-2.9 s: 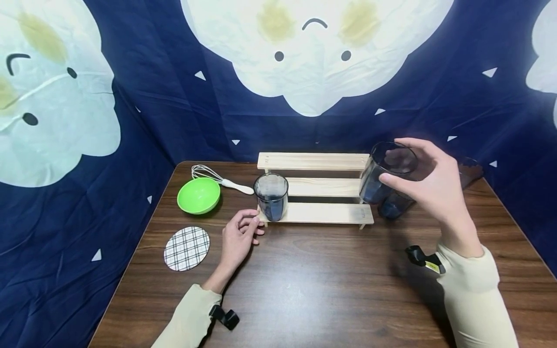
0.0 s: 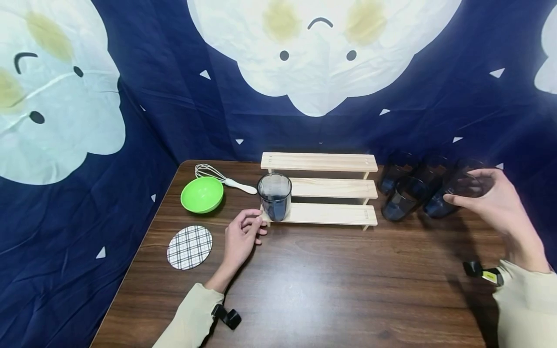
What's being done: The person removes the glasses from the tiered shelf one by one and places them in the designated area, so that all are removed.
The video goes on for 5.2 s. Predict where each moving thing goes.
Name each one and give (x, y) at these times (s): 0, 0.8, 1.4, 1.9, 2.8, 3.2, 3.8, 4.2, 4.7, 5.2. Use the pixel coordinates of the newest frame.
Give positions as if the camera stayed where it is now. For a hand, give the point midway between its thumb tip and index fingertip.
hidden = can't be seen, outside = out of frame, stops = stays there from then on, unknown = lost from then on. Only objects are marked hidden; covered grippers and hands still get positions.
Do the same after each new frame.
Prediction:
dark tinted glass: (456, 193) (444, 202) (440, 201) (440, 203) stops
right hand: (450, 186) (440, 194) (437, 197) (444, 194) (450, 190) (452, 184) (450, 174) (434, 169) (404, 168) (368, 171)

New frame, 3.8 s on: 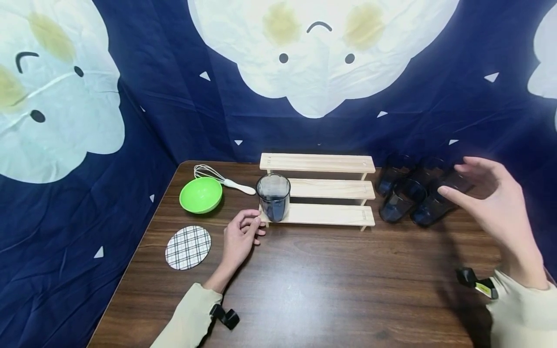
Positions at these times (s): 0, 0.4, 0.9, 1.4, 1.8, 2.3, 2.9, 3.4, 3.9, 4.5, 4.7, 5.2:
right hand: (446, 175) (430, 170) (401, 169) (366, 172) (339, 177) (310, 184) (291, 188) (276, 190) (269, 191) (262, 188) stops

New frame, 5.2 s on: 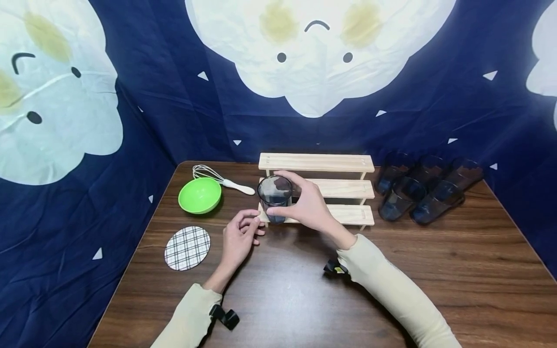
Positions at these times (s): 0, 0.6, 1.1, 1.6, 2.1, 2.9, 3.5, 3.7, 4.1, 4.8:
dark tinted glass: (276, 198) (292, 198) (314, 195) (341, 196) (362, 195) (393, 201) (411, 209) (419, 209) (432, 214) (462, 216)
right hand: (263, 191) (280, 192) (303, 188) (330, 188) (352, 187) (385, 193) (406, 204) (415, 205) (429, 212) (462, 213)

